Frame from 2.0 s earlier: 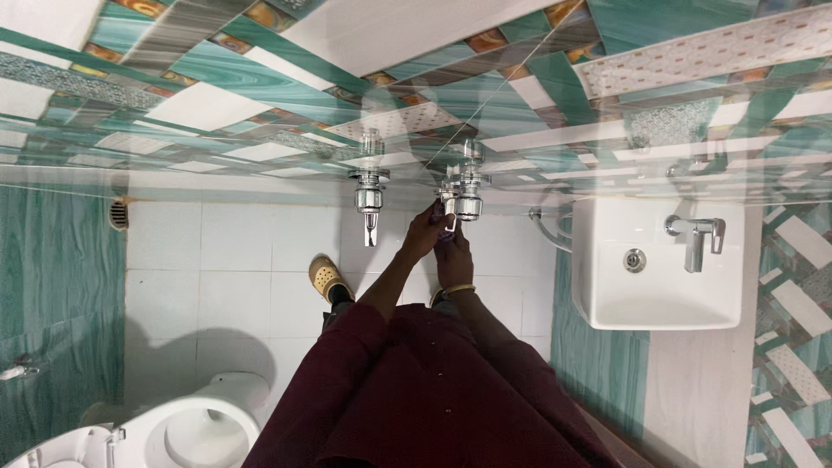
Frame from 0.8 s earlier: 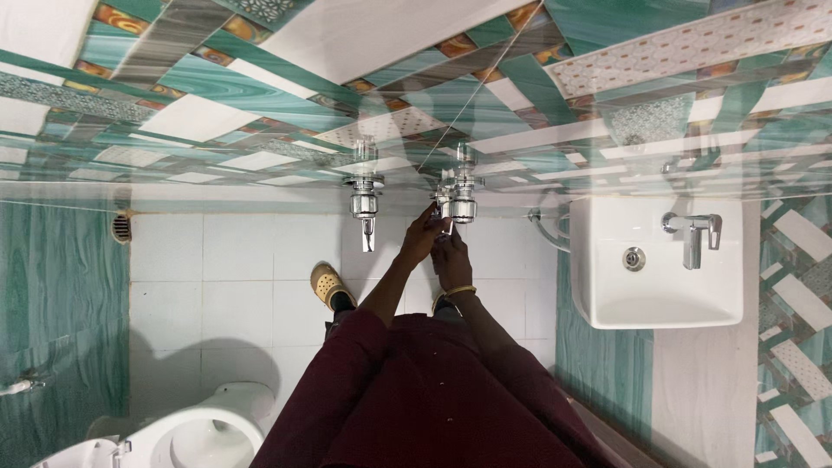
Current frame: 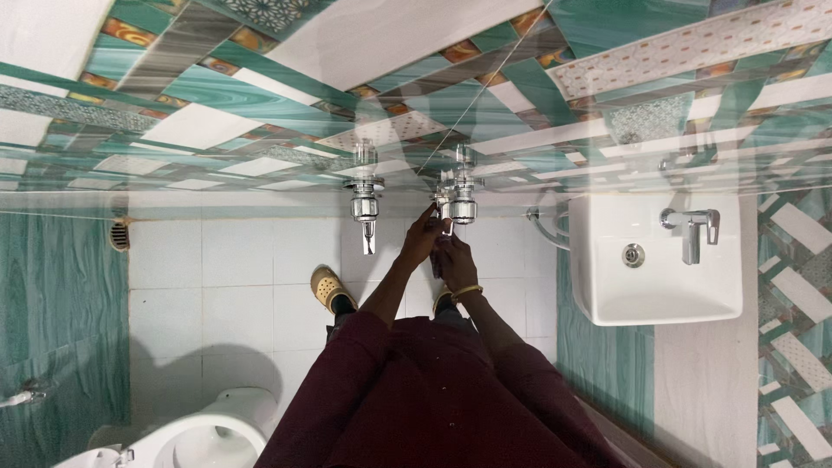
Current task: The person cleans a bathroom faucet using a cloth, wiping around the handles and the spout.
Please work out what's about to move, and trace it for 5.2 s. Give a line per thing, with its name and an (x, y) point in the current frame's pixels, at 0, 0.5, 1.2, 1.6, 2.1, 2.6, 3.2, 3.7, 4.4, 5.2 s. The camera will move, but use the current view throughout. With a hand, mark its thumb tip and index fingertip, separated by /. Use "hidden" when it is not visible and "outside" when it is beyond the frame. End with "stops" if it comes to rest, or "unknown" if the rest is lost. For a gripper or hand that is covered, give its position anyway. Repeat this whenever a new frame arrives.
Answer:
purple checked cloth: (441, 254) (450, 265) (439, 209) (446, 212) (452, 237) (446, 250) (450, 247) (450, 244) (431, 273) (431, 270)
left hand: (446, 222)/(435, 204) (449, 219)/(433, 200) (443, 225)/(433, 204) (444, 224)/(433, 203) (449, 224)/(436, 203) (447, 222)/(434, 206) (454, 228)/(443, 210) (455, 227)/(447, 218) (450, 230)/(437, 211) (449, 226)/(435, 203)
right hand: (440, 250)/(434, 242) (461, 261)/(456, 262) (437, 202)/(445, 205) (456, 203)/(469, 208) (467, 215)/(453, 218) (458, 224)/(447, 227) (434, 236)/(442, 230) (459, 212)/(449, 214) (432, 258)/(443, 237) (430, 250)/(449, 228)

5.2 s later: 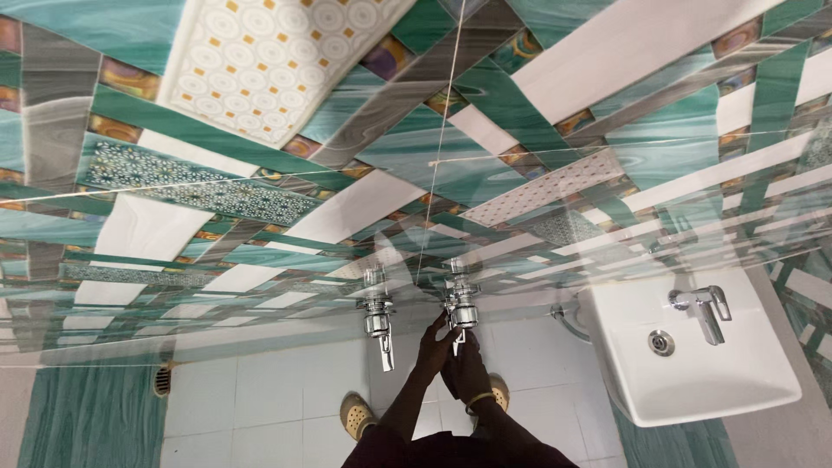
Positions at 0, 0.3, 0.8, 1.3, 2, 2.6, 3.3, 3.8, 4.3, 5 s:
purple checked cloth: (450, 373) (451, 373) (482, 331) (477, 329) (472, 328) (444, 354) (397, 373) (393, 350) (390, 344) (408, 339)
left hand: (463, 326)/(447, 306) (459, 325)/(444, 305) (463, 328)/(448, 307) (465, 325)/(450, 304) (460, 325)/(445, 305) (440, 345)/(421, 326) (383, 365)/(383, 350) (383, 339)/(376, 329) (382, 339)/(376, 320) (394, 331)/(384, 323)
right hand: (447, 352)/(462, 328) (448, 347)/(460, 329) (445, 370)/(456, 342) (442, 373)/(443, 351) (446, 367)/(446, 344) (446, 360)/(441, 345) (394, 345)/(403, 317) (400, 332)/(409, 325) (402, 330)/(403, 323) (405, 326)/(406, 304)

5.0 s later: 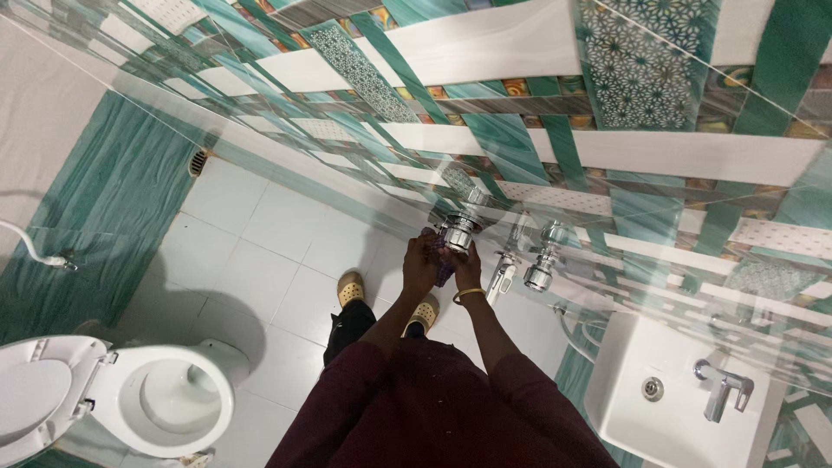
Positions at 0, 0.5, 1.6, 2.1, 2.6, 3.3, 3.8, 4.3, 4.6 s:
purple checked cloth: (443, 264) (431, 262) (427, 258) (413, 251) (395, 270) (428, 246) stops
left hand: (437, 250)/(432, 238) (427, 244)/(429, 232) (433, 244)/(425, 233) (414, 260)/(415, 249) (388, 268)/(385, 257) (431, 251)/(424, 239) (426, 248)/(423, 232) (429, 238)/(428, 228) (423, 251)/(422, 234)
right hand: (446, 252)/(457, 234) (440, 248)/(446, 245) (439, 246)/(443, 244) (414, 264)/(443, 248) (423, 277)/(433, 270) (445, 249)/(455, 249) (436, 251)/(439, 247) (440, 243)/(443, 242) (435, 252)/(439, 247)

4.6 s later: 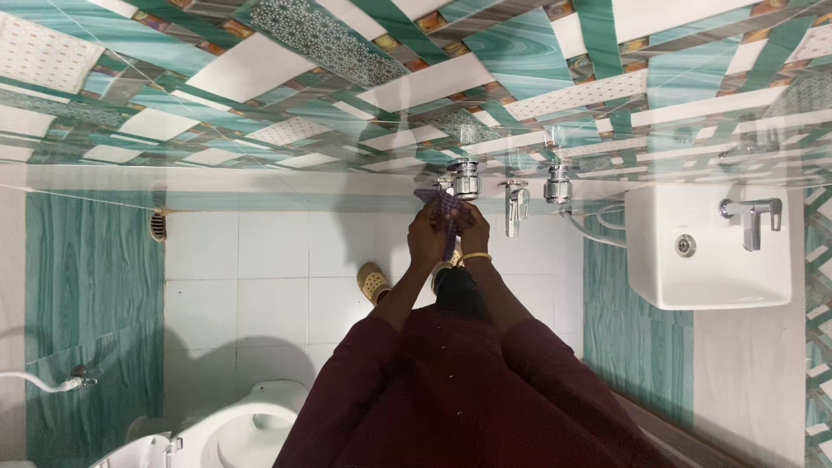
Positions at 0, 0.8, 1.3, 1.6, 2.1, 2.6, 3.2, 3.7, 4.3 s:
left hand: (446, 215)/(436, 199) (443, 202)/(439, 189) (445, 200)/(441, 185) (447, 210)/(437, 192) (446, 216)/(439, 195) (444, 202)/(436, 190) (447, 198)/(441, 192) stops
right hand: (454, 212)/(456, 205) (457, 201)/(458, 197) (457, 197)/(459, 191) (456, 210)/(459, 203) (456, 209)/(458, 204) (455, 203)/(457, 200) (459, 203)/(459, 200) (464, 200)/(463, 198) (468, 200)/(465, 197)

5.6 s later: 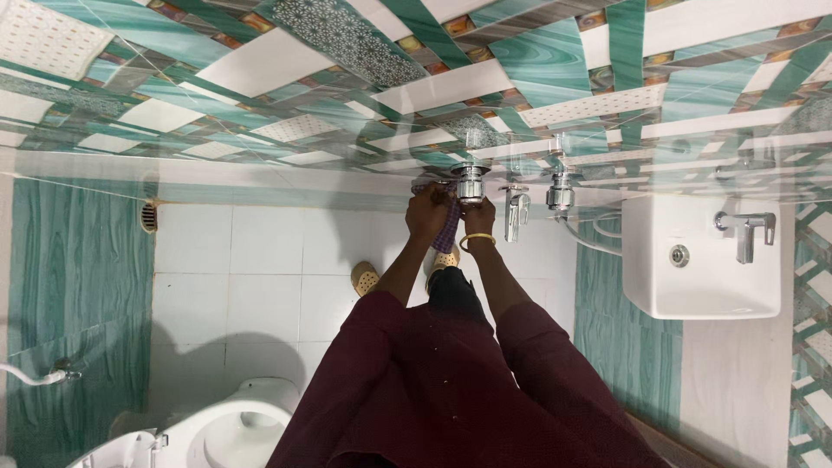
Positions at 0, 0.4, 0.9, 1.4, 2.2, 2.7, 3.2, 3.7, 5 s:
left hand: (448, 194)/(441, 188) (446, 196)/(437, 192) (439, 202)/(435, 192) (440, 223)/(436, 218) (444, 234)/(443, 222) (456, 235)/(452, 224) (450, 225)/(440, 211) (440, 228)/(435, 214) (453, 232)/(432, 204)
right hand: (463, 201)/(463, 194) (457, 197)/(458, 198) (456, 204)/(457, 200) (453, 220)/(455, 220) (453, 234)/(458, 222) (454, 224)/(452, 212) (448, 223)/(447, 211) (452, 221)/(451, 204) (447, 211)/(456, 213)

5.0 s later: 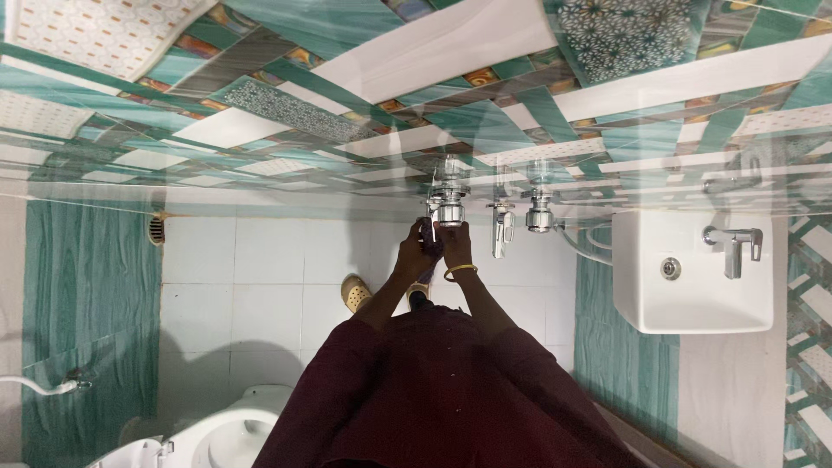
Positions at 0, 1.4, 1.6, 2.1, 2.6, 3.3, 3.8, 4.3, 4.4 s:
purple checked cloth: (432, 244) (427, 261) (427, 262) (454, 247) (429, 248) (430, 240) (442, 252) (438, 258) (435, 243)
left hand: (442, 246)/(421, 218) (424, 236)/(420, 228) (425, 243)/(418, 239) (435, 233)/(418, 214) (421, 244)/(415, 218) (411, 258)/(406, 242) (438, 228)/(413, 203) (441, 225)/(396, 207) (441, 226)/(396, 209)
right hand: (436, 225)/(445, 227) (428, 253)/(436, 233) (429, 255)/(437, 250) (463, 233)/(465, 235) (427, 233)/(435, 231) (433, 233)/(442, 222) (458, 229)/(445, 225) (444, 226)/(429, 234) (443, 217)/(432, 227)

